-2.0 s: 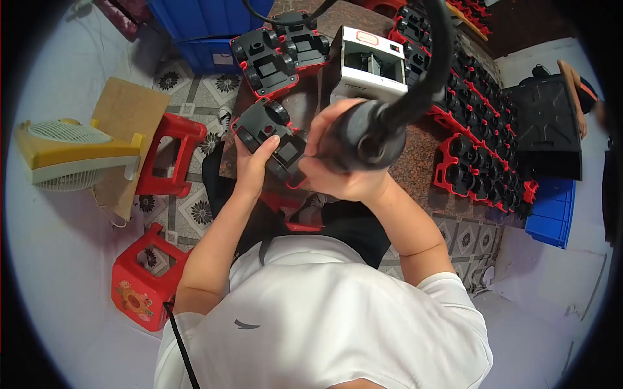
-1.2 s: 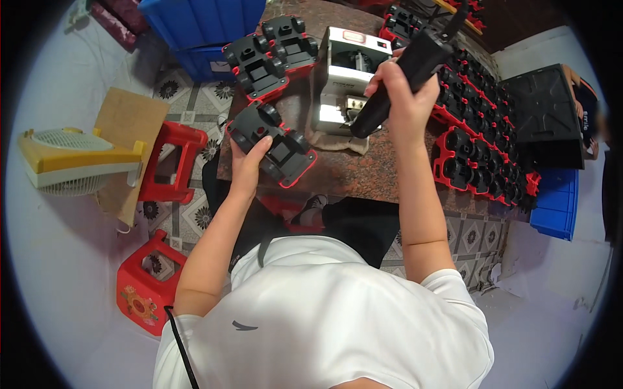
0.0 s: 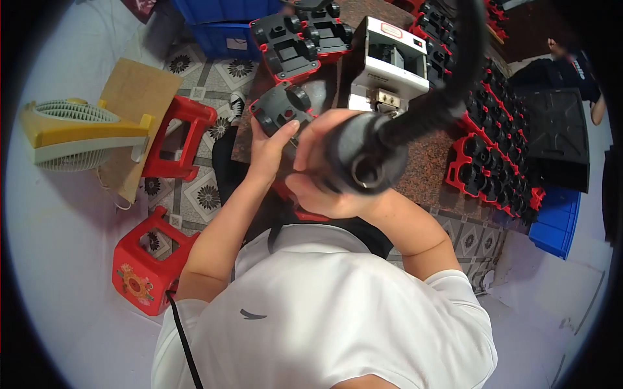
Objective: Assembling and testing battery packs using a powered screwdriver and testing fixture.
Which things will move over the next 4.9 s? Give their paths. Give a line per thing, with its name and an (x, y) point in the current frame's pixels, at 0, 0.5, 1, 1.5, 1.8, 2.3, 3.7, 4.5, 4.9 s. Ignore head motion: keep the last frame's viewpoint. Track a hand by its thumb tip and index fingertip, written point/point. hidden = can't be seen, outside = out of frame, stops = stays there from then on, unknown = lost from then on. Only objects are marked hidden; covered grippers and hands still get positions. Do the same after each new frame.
black corded electric screwdriver: (358, 154) (445, 109) (444, 104) (426, 73) (400, 62) (374, 39) (416, 64) (324, 51) (322, 51)
red and black toy car body: (288, 121) (293, 129) (294, 133) (311, 151) (317, 149) stops
left hand: (293, 123)/(272, 104) (290, 123)/(273, 104) (290, 129)/(275, 108) (311, 146)/(295, 120) (316, 144)/(298, 119) (318, 146)/(299, 119) (315, 143)/(297, 116) (322, 145)/(297, 114) (322, 144)/(297, 113)
right hand: (294, 177)/(311, 129) (418, 94)/(452, 81) (420, 86)/(447, 76) (395, 53)/(420, 38) (359, 52)/(385, 31) (324, 44)/(351, 16) (389, 43)/(405, 23) (278, 66)/(298, 29) (267, 73)/(286, 33)

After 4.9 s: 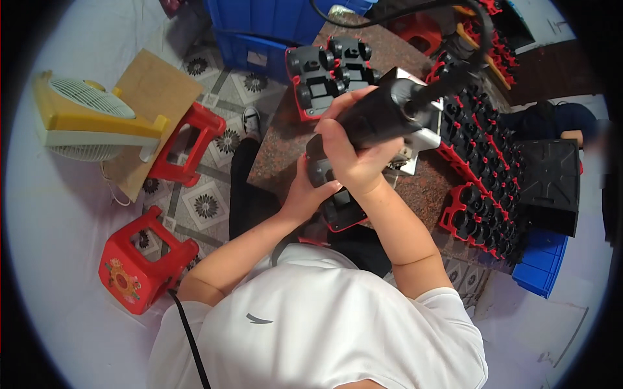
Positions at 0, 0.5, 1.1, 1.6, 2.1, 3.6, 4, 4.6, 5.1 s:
black corded electric screwdriver: (370, 119) (474, 189) (463, 231) (460, 217) (461, 189) (451, 213) (469, 241) (485, 259) (481, 184)
red and black toy car body: (335, 190) (322, 184) (295, 133) (290, 120) (274, 126) hidden hidden hidden hidden
red and black toy car body: (314, 82) (314, 82) (314, 82) (314, 82) (301, 66) hidden hidden hidden hidden
red and black toy car body: (460, 212) (460, 212) (460, 212) (460, 212) (460, 212) (460, 212) (460, 212) (397, 224) (314, 149)
left hand: (338, 184)/(317, 149) (320, 183)/(308, 154) (290, 140)/(304, 97) (284, 127)/(316, 106) (253, 131)/(291, 94) (322, 28)/(307, 27) (414, 215)/(421, 204) (434, 208)/(431, 201) (308, 127)/(305, 115)
right hand: (317, 126)/(343, 94) (480, 186)/(489, 153) (462, 220)/(476, 204) (451, 207)/(466, 191) (447, 178)/(463, 161) (432, 216)/(449, 191) (450, 248)/(485, 227) (469, 263)/(493, 246) (460, 180)/(483, 160)

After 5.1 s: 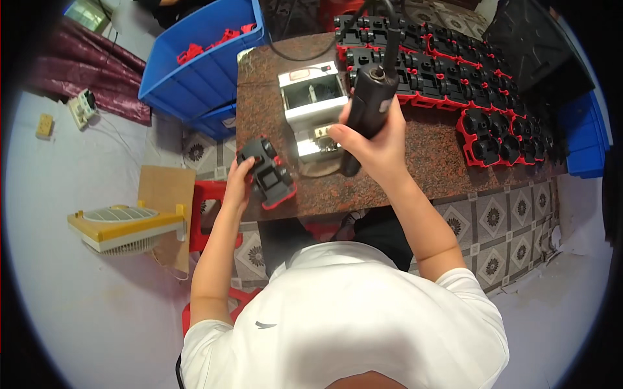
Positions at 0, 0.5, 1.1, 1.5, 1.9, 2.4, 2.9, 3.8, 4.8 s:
black corded electric screwdriver: (368, 112) (345, 111) (350, 117) (352, 117) (333, 111) (316, 133) (303, 135) (339, 113) (276, 167)
red and black toy car body: (267, 173) (274, 165) (278, 163) (279, 164) (280, 165) (279, 165) (281, 165) (280, 166) (271, 160)
left hand: (255, 161)/(254, 152) (264, 161)/(266, 156) (273, 160)/(270, 149) (273, 160)/(269, 148) (276, 160)/(271, 148) (278, 160)/(268, 150) stops
right hand: (330, 129)/(356, 89) (316, 115)/(336, 88) (318, 117)/(341, 99) (319, 120)/(341, 93) (307, 113)/(318, 87) (284, 152)/(297, 116) (275, 152)/(280, 122) (312, 116)/(327, 90) (253, 195)/(246, 161)

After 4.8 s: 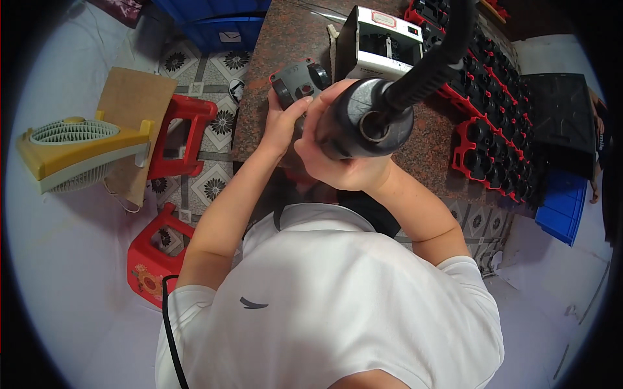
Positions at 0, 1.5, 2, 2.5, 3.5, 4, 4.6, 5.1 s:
black corded electric screwdriver: (360, 122) (443, 91) (443, 99) (421, 38) (376, 20) (444, 60) (458, 101) (442, 94)
red and black toy car body: (300, 95) hidden (311, 120) (312, 124) stops
right hand: (300, 145)/(321, 96) (413, 75)/(443, 60) (402, 84)/(438, 68) (376, 14)/(421, 6) (327, 19)/(353, 6) (408, 47)/(436, 28) (426, 84)/(461, 70) (414, 81)/(443, 64)

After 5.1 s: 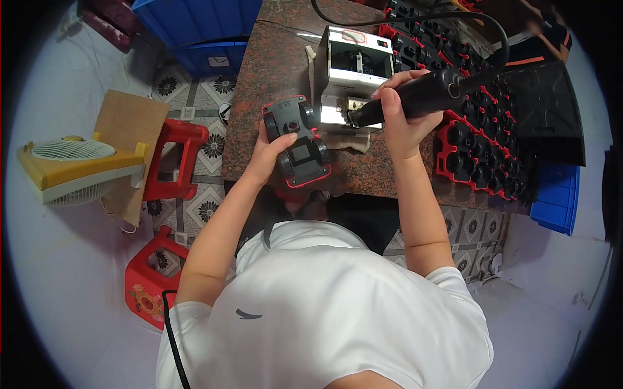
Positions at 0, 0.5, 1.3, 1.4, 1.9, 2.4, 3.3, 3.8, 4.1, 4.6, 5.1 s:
black corded electric screwdriver: (409, 98) (402, 76) (288, 50) (279, 51) (284, 38) (462, 89) (460, 209) (507, 225) (502, 182) (463, 154) (419, 109)
red and black toy car body: (297, 142) (297, 141) (300, 146) (299, 147) (302, 148) (289, 143) (287, 49) stops
red and black toy car body: (455, 151) (455, 151) (455, 151) (455, 151) (455, 151) (455, 151) (455, 151) (445, 155) (340, 194) (282, 113) (286, 113)
left hand: (292, 136)/(284, 116) (292, 135)/(283, 115) (294, 135)/(285, 112) (294, 136)/(283, 110) (298, 135)/(284, 109) (288, 137)/(271, 114) (407, 183)/(414, 157) (425, 194)/(437, 185) (316, 232)/(331, 220) (273, 154)/(281, 135) (273, 93)/(263, 89)
right hand: (381, 89)/(407, 70) (382, 59)/(393, 46) (245, 69)/(265, 39) (238, 71)/(254, 45) (246, 61)/(269, 31) (368, 88)/(437, 33) (437, 213)/(485, 189) (477, 214)/(512, 200) (469, 171)/(504, 152) (415, 137)/(465, 117) (389, 96)/(416, 84)

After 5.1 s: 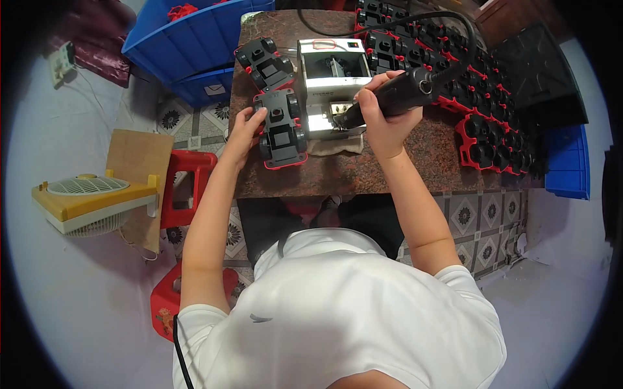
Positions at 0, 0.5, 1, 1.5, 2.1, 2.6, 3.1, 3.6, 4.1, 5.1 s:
black corded electric screwdriver: (391, 97) (417, 103) (385, 95) (374, 119) (362, 123) (347, 137) (384, 87) (381, 97) (350, 123) (326, 136)
red and black toy car body: (280, 127) (285, 132) (285, 138) (288, 138) (289, 139) (290, 139) (288, 139) (289, 140) (287, 138) (280, 137)
left hand: (263, 111)/(255, 109) (281, 115)/(271, 109) (278, 130)/(277, 121) (284, 134)/(276, 118) (285, 134)/(276, 119) (284, 135)/(276, 119) (283, 135)/(274, 119) stops
right hand: (360, 91)/(383, 74) (375, 94)/(410, 72) (351, 91)/(377, 77) (328, 128)/(350, 93) (316, 137)/(337, 104) (303, 151)/(317, 116) (351, 83)/(377, 59) (351, 92)/(372, 69) (307, 141)/(324, 99) (275, 179)/(282, 135)

